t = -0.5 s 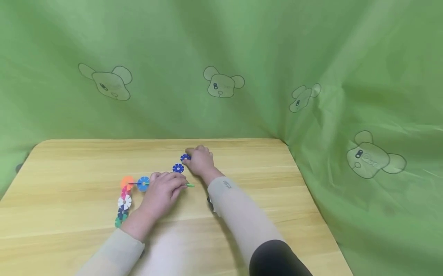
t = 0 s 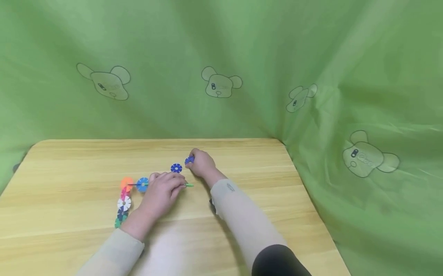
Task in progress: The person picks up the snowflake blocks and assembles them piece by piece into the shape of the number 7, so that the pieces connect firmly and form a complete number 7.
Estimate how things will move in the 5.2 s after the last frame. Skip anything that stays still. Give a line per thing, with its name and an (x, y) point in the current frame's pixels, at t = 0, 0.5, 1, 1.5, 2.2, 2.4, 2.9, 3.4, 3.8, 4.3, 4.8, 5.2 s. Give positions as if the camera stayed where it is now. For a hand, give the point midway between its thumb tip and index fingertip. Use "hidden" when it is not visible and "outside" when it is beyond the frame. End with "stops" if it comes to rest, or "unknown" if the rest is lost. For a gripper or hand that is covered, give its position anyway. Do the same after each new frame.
multicolored snowflake block chain: (143, 185) (144, 187) (146, 189) (145, 190) (145, 192) (144, 196) (139, 193) (135, 192) (134, 193) stops
blue snowflake block: (190, 160) (205, 183) (205, 184) (201, 188) (199, 190) (198, 190) (193, 192) (189, 194) (188, 193) (188, 191) stops
dark blue snowflake block: (176, 168) (176, 168) (176, 168) (176, 168) (176, 168) (176, 168) (176, 168) (176, 168) (176, 168) (181, 171) (198, 181) (204, 185)
left hand: (198, 183) (199, 184) (201, 186) (201, 186) (203, 187) (203, 188) (199, 190) (194, 192) (193, 191) (193, 190) (193, 187) (194, 186)
right hand: (200, 160) (215, 179) (218, 180) (214, 183) (214, 186) (212, 187) (220, 161) (193, 160) (188, 164) (193, 170) (211, 177) (217, 182)

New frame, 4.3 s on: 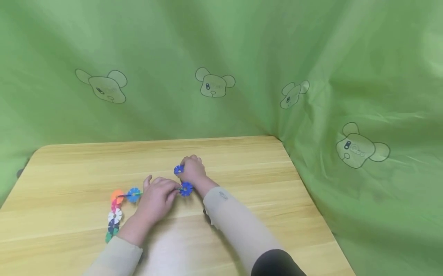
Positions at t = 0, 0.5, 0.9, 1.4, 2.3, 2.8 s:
multicolored snowflake block chain: (134, 195) (133, 195) (135, 194) (138, 196) (143, 192) (158, 184)
blue snowflake block: (186, 189) (185, 185) (186, 185) (188, 185) (194, 192) (207, 207)
dark blue snowflake block: (179, 170) (196, 179) (201, 182) (201, 183) (206, 194) (217, 212)
left hand: (191, 188) (191, 184) (192, 184) (195, 184) (201, 189) (214, 202)
right hand: (191, 170) (209, 175) (215, 179) (214, 181) (216, 193) (219, 203)

